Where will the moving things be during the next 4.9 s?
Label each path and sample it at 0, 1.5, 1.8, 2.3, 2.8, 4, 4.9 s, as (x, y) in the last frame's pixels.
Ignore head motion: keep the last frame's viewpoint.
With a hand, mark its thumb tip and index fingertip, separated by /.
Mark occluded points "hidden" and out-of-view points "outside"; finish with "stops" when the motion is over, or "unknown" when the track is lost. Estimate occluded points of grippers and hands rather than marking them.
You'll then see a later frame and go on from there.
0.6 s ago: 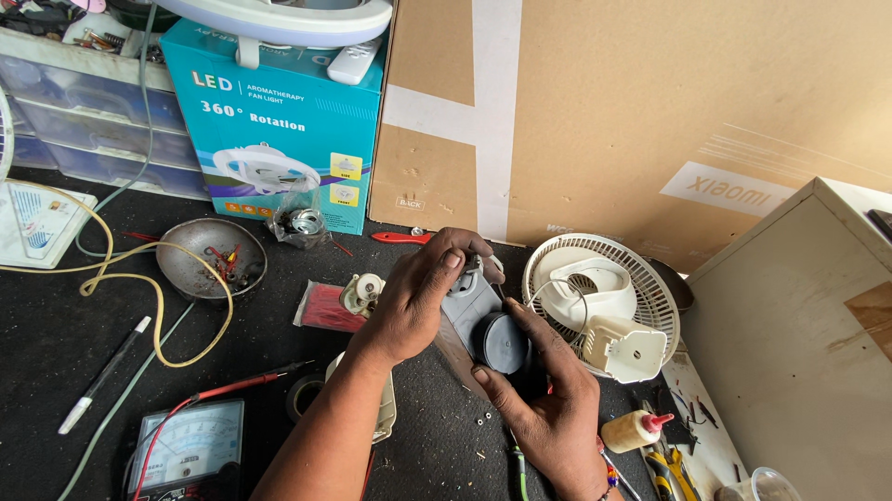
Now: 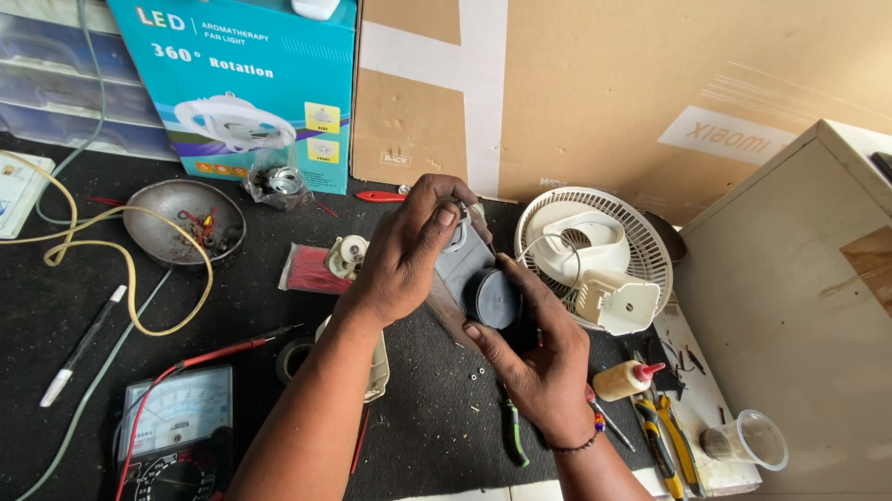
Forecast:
gray plastic fan base with round knob and attached cord: (478, 285) (432, 291) (439, 301) (447, 318) stops
left hand: (450, 209)/(469, 207) (422, 244)/(420, 197) (436, 258)/(435, 209) (457, 279)/(464, 233) (451, 279)/(461, 236) (428, 296)/(475, 226) (397, 268)/(487, 227)
right hand: (470, 328)/(507, 263) (465, 393)/(492, 318) (465, 410)/(499, 313) (425, 385)/(478, 289) (428, 371)/(466, 300) (444, 374)/(481, 299) (441, 376)/(478, 304)

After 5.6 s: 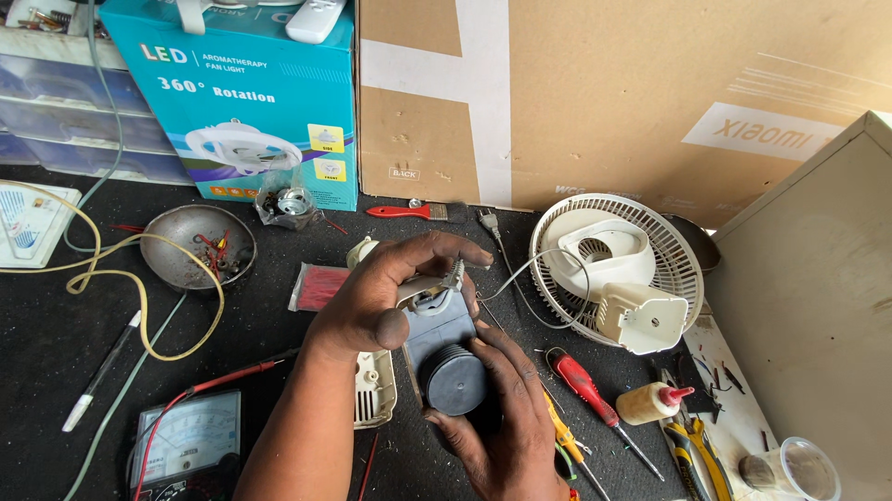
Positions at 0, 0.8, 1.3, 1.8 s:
left hand: (386, 333)/(484, 263) (386, 350)/(489, 263) (389, 348)/(492, 267) (484, 354)/(489, 237)

